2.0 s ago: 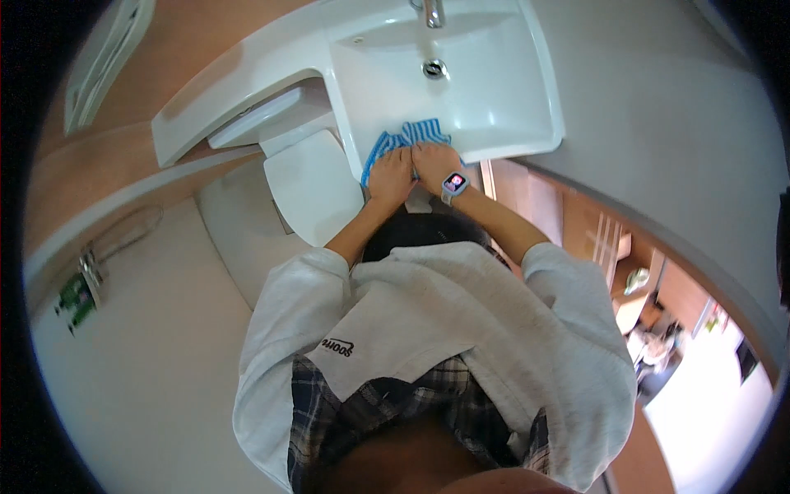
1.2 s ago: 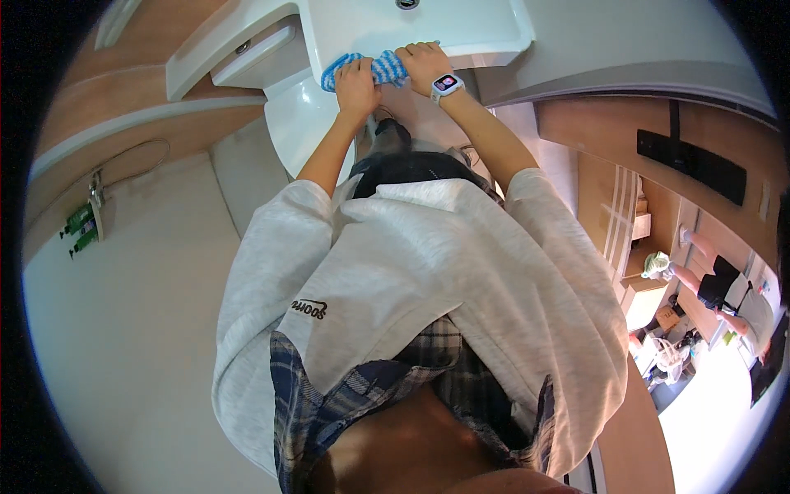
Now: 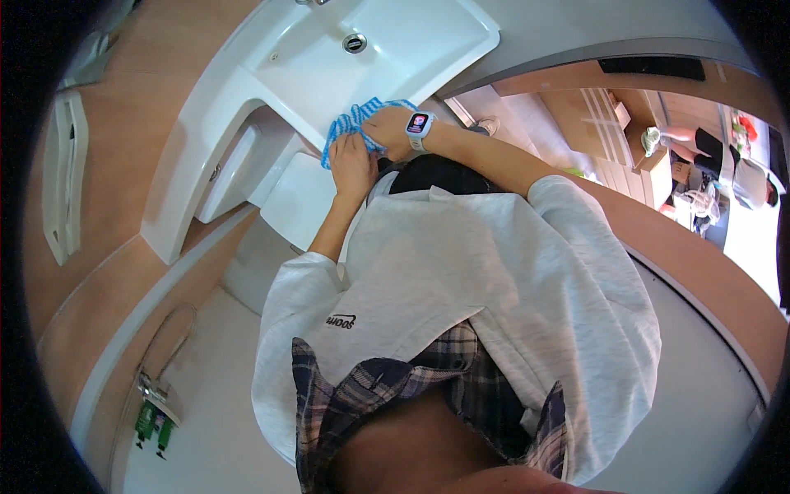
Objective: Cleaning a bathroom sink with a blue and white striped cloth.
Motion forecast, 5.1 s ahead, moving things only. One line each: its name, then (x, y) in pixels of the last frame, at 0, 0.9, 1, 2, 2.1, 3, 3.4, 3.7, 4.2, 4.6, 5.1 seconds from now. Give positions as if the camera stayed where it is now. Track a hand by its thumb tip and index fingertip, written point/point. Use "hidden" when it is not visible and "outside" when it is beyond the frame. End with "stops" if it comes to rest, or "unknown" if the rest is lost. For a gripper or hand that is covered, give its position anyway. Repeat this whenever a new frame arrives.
blue and white striped cloth: (358, 121) (433, 65) (409, 86) (386, 103) (383, 107) (294, 135) (237, 130) (231, 96) (232, 121) (227, 135) (214, 150)
left hand: (374, 151)/(363, 139) (439, 89)/(431, 81) (426, 108)/(412, 100) (386, 129)/(374, 106) (381, 134)/(370, 107) (336, 264)/(326, 254) (353, 259)/(343, 252) (385, 206)/(377, 204) (456, 169)/(447, 173) (485, 161)/(477, 167) (472, 165)/(466, 171)
right hand: (387, 152)/(373, 133) (454, 89)/(440, 66) (434, 107)/(419, 86) (408, 105)/(389, 90) (401, 115)/(385, 94) (280, 126)/(269, 95) (225, 142)/(192, 125) (230, 130)/(200, 110) (211, 154)/(184, 142) (218, 160)/(196, 154) (226, 172)/(191, 159)

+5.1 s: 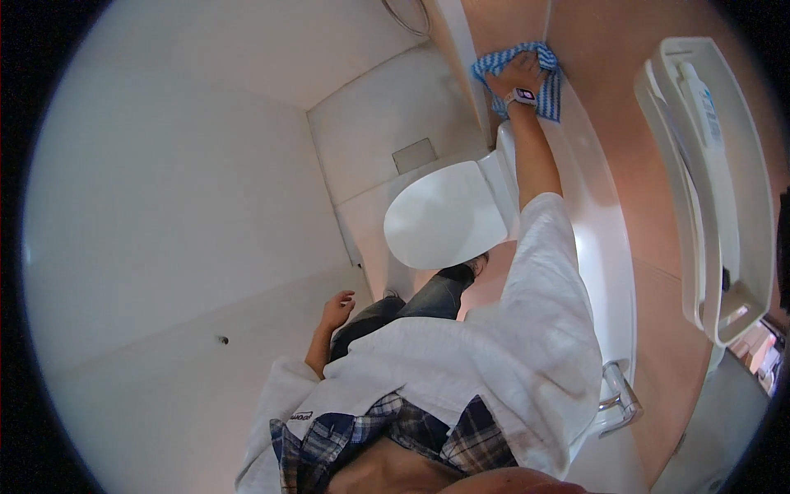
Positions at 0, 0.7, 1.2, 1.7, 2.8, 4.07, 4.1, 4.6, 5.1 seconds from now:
blue and white striped cloth: (518, 74) (561, 132) (399, 160) (446, 206) (430, 192) (442, 232) (442, 239) (453, 307) (442, 211)
left hand: (354, 303)/(352, 293) (328, 180)/(336, 174) (260, 108)/(269, 107) (287, 163)/(297, 159) (291, 193)/(301, 192) (406, 256)/(448, 263) (408, 267)/(451, 276) (429, 316)/(455, 322) (409, 213)/(439, 225)
right hand: (490, 71)/(527, 50) (545, 155)/(583, 118) (368, 163)/(415, 189) (427, 238)/(459, 220) (416, 200)/(438, 197) (407, 260)/(432, 248) (409, 269)/(434, 259) (428, 330)/(457, 334) (402, 244)/(426, 226)

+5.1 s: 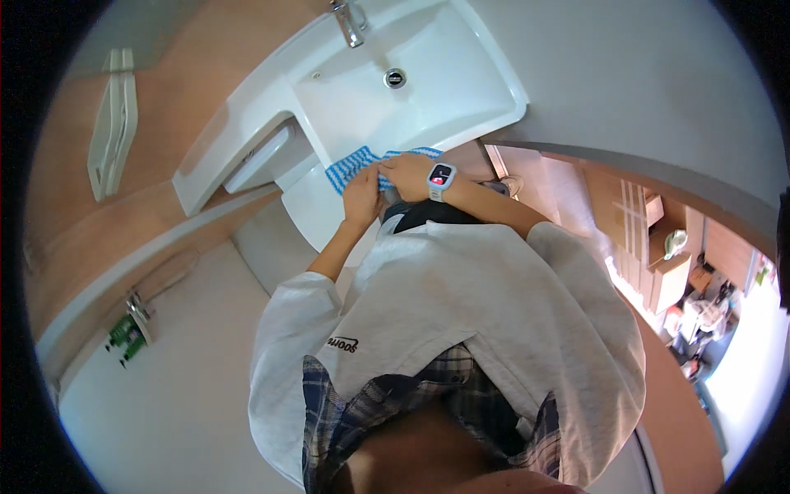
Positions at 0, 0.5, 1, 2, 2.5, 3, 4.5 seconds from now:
blue and white striped cloth: (368, 162) (478, 114) (370, 161) (416, 151) (375, 163) stops
left hand: (377, 186)/(379, 161) (493, 124)/(494, 110) (389, 184)/(386, 162) (460, 151)/(458, 124) (410, 176)/(410, 148) (423, 165)/(425, 139) (427, 162)/(430, 144)
right hand: (401, 185)/(383, 171) (502, 173)/(505, 134) (400, 183)/(386, 162) (479, 151)/(466, 125) (433, 172)/(418, 149) (454, 155)/(439, 137) (455, 153)/(438, 136)

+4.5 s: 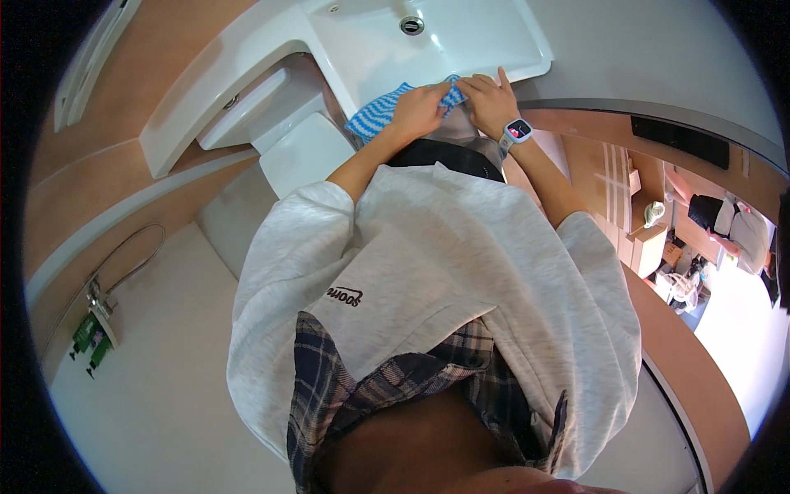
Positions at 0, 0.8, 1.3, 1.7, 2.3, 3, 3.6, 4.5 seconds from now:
blue and white striped cloth: (390, 109) (397, 102) (392, 107) (405, 104) (372, 114) (393, 133) (404, 104) (405, 108)
left hand: (445, 108)/(450, 90) (419, 119)/(419, 98) (445, 106)/(447, 87) (447, 107)/(451, 75) (440, 80)/(436, 89) (442, 88)/(426, 91) (406, 116)/(408, 97) (407, 118)/(403, 101)
right hand: (475, 101)/(458, 82) (441, 110)/(426, 95) (470, 104)/(454, 84) (470, 102)/(457, 81) (419, 126)/(406, 113) (420, 127)/(410, 114) (448, 114)/(430, 92) (433, 114)/(419, 97)

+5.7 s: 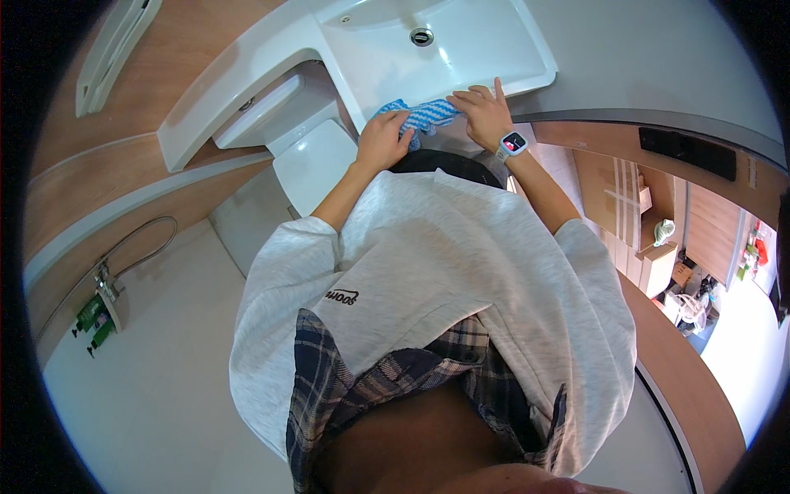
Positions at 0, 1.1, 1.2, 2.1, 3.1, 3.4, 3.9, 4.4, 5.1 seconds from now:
blue and white striped cloth: (420, 116) (480, 90) (503, 86) (415, 113) (474, 91) (436, 106) (424, 115) (440, 116) (434, 109)
left hand: (411, 130)/(408, 112) (513, 97)/(500, 84) (527, 93)/(515, 81) (421, 133)/(414, 112) (462, 115)/(454, 79) (432, 129)/(420, 95) (421, 98)/(413, 105) (435, 137)/(419, 106) (431, 144)/(421, 102)
right hand: (466, 117)/(451, 99) (551, 190)/(547, 169) (551, 204)/(548, 184) (529, 168)/(523, 160) (537, 202)/(533, 196) (510, 122)/(500, 109) (454, 116)/(449, 91) (438, 109)/(448, 113) (471, 115)/(457, 90)

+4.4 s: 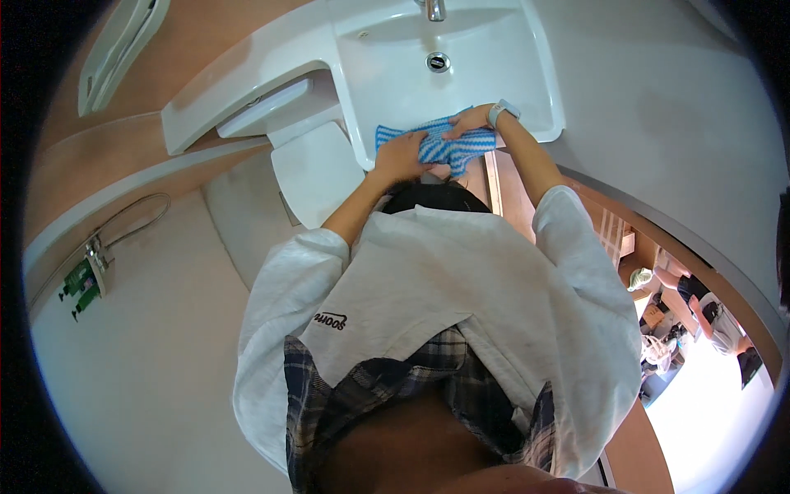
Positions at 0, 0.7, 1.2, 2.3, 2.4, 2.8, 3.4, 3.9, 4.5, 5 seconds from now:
blue and white striped cloth: (442, 144) (437, 140) (477, 129) (428, 136) (448, 130) (476, 129) (418, 105) (414, 145) (484, 122) (450, 127)
left hand: (433, 166)/(424, 131) (427, 172)/(425, 131) (461, 153)/(458, 121) (446, 149)/(424, 122) (465, 138)/(446, 118) (491, 123)/(488, 109) (407, 120)/(407, 94) (420, 136)/(407, 130) (498, 127)/(485, 115) (461, 123)/(447, 100)
right hand: (441, 139)/(451, 140) (471, 152)/(463, 126) (500, 141)/(503, 117) (460, 152)/(450, 129) (478, 151)/(474, 124) (492, 152)/(504, 116) (418, 136)/(426, 110) (445, 146)/(441, 129) (504, 142)/(511, 116) (479, 157)/(472, 134)

